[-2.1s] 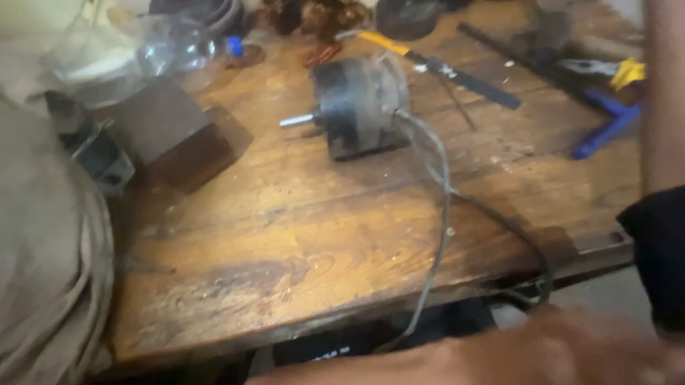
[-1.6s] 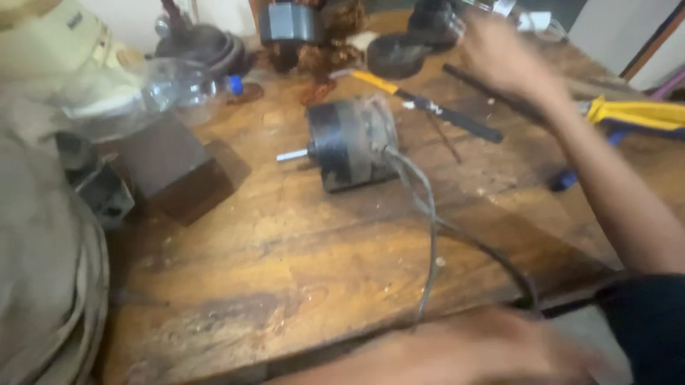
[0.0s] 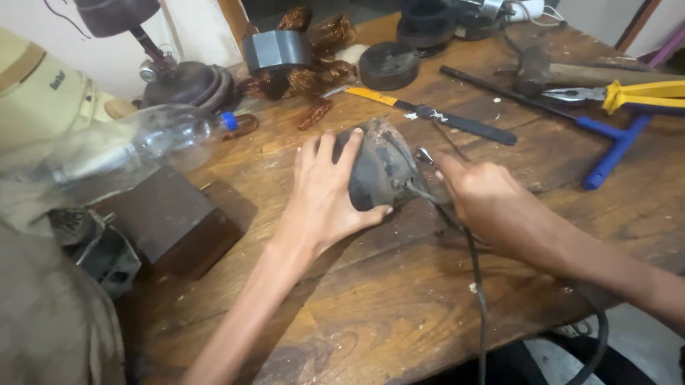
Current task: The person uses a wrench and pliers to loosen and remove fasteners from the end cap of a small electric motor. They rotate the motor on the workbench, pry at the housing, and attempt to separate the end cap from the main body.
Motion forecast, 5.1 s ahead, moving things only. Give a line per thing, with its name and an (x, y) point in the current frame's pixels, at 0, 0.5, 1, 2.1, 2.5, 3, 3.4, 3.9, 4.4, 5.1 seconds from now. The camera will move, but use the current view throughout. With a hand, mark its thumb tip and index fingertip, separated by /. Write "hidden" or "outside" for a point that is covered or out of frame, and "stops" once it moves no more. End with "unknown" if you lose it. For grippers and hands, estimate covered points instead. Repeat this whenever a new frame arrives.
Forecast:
small electric motor with cables: (369, 168) (370, 167) (369, 172) (364, 180) (361, 188) (365, 202) (379, 206) (380, 208) (385, 210) (387, 204)
small open-ended wrench: (429, 161) (429, 165) hidden (434, 166) (469, 124) (454, 153) (439, 139) (463, 175) (462, 174) (445, 171)
left hand: (383, 216)/(355, 131) (383, 214)/(353, 130) (377, 223)/(356, 137) (365, 236)/(359, 148) (364, 246)/(359, 169) (373, 262)/(340, 180) (395, 257)/(358, 187) (400, 264)/(368, 198) (406, 266)/(376, 199) (410, 263)/(376, 191)
right hand: (455, 193)/(443, 166) (438, 181)/(423, 166) (426, 154)/(405, 139) (469, 149)/(442, 147) (485, 138)/(485, 140) (443, 165)/(437, 160) (450, 155)/(437, 142) (487, 191)/(465, 167) (471, 195)/(461, 163) (490, 196)/(446, 162)

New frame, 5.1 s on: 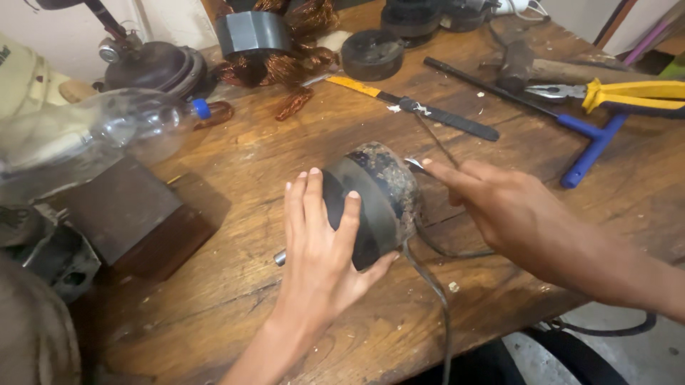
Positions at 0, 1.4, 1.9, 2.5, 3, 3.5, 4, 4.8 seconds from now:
small open-ended wrench: (425, 170) (457, 161) (462, 182) (440, 182) (427, 187) (411, 129) (440, 194) (423, 117)
left hand: (388, 262)/(356, 191) (384, 269)/(363, 203) (392, 275)/(370, 210) (395, 264)/(360, 198) (388, 258)/(354, 203) (384, 269)/(355, 216) (382, 269)/(353, 216) (378, 272)/(350, 219)
right hand: (469, 196)/(427, 161) (471, 177)/(463, 158) (483, 200)/(471, 183) (465, 218)/(447, 183) (441, 203)/(427, 183) (437, 133)/(405, 127) (486, 228)/(473, 208) (422, 145)/(426, 133)

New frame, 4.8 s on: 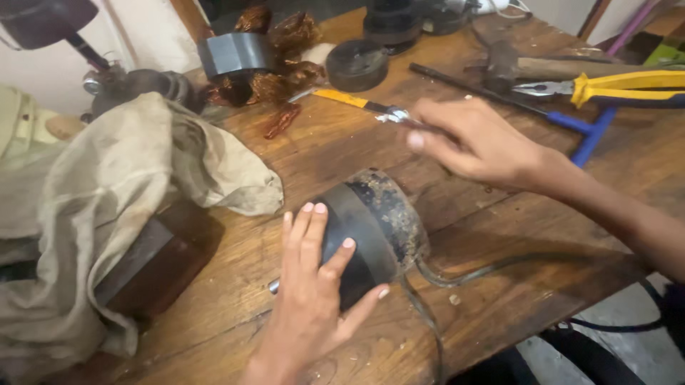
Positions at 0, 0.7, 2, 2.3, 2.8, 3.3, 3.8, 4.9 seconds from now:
small electric motor with cables: (364, 232) (362, 233) (320, 205) (314, 194) (329, 200) (336, 199) (344, 192) (348, 182)
small open-ended wrench: (415, 124) (419, 182) (433, 197) (423, 223) (387, 270) (432, 183) (420, 168) (400, 154)
left hand: (383, 289)/(349, 238) (381, 294)/(346, 244) (303, 205)/(286, 167) (296, 172)/(288, 155) (327, 174)/(298, 159) (371, 179)/(306, 144) (374, 161)/(320, 154) (375, 148)/(324, 146)
right hand: (417, 153)/(420, 140) (419, 216)/(409, 205) (452, 210)/(442, 215) (432, 234)/(418, 232) (406, 288)/(397, 268) (457, 202)/(452, 204) (437, 181)/(429, 165) (415, 161)/(432, 158)

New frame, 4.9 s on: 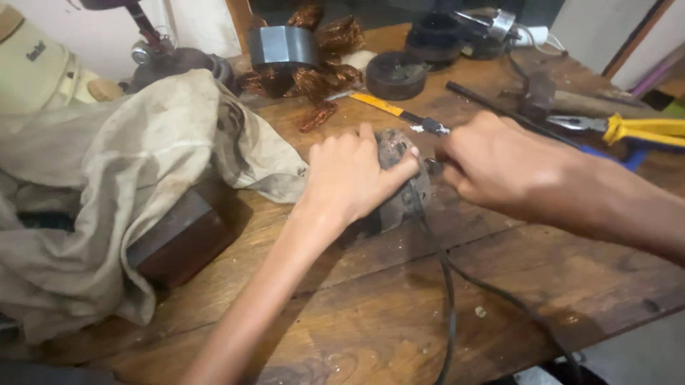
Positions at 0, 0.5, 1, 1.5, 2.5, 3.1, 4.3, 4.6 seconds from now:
small open-ended wrench: (437, 164) (449, 177) (434, 172) (439, 163) hidden (467, 200) stops
left hand: (414, 154)/(359, 146) (420, 153)/(365, 147) (418, 158)/(363, 150) (419, 171)/(365, 155) (424, 171)/(370, 154) (420, 175)/(366, 156) (426, 164)/(369, 148) (423, 162)/(367, 153)
right hand: (452, 172)/(468, 171) (463, 195)/(461, 178) (436, 187)/(436, 179) (446, 141)/(436, 139) (485, 211)/(464, 183) (437, 175)/(427, 181) (447, 182)/(441, 177) (446, 183)/(443, 169)

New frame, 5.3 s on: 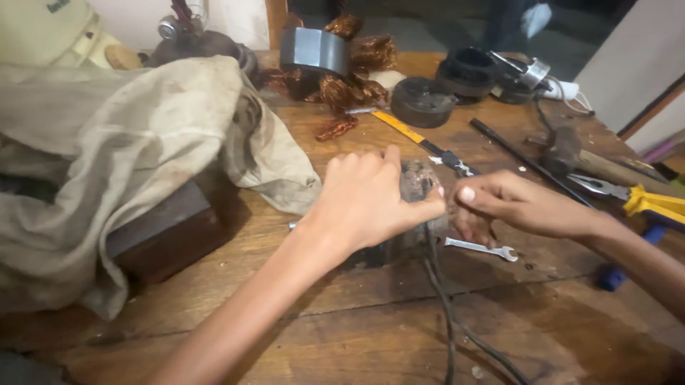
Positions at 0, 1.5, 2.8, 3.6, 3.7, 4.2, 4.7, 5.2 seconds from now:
small electric motor with cables: (398, 214) (401, 214) (399, 216) (400, 216) (400, 215) (402, 215) (386, 218) (375, 222)
left hand: (440, 194)/(381, 175) (447, 203)/(387, 169) (442, 199)/(382, 177) (444, 202)/(384, 173) (445, 202)/(384, 173) (447, 202)/(386, 165) (430, 198)/(372, 179) (411, 193)/(353, 177)
right hand: (462, 195)/(459, 227) (461, 210)/(458, 231) (461, 215)/(453, 210) (464, 219)/(453, 207) (464, 217)/(454, 212) (464, 214)/(456, 213) (486, 358)/(459, 289) outside

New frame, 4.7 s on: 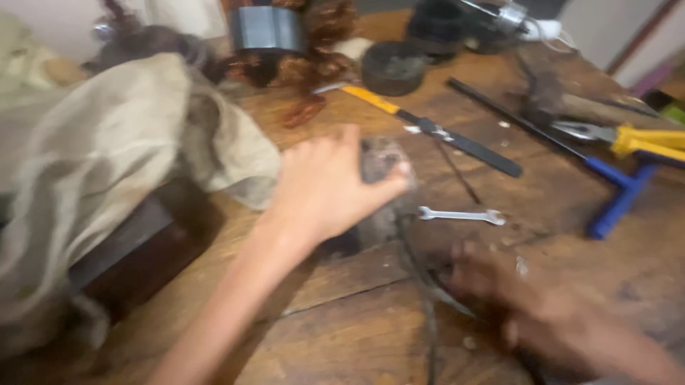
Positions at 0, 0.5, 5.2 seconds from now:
left hand: (404, 169)/(346, 156) (383, 167)/(325, 158) unknown
right hand: (481, 317)/(450, 254) outside/(512, 371) outside

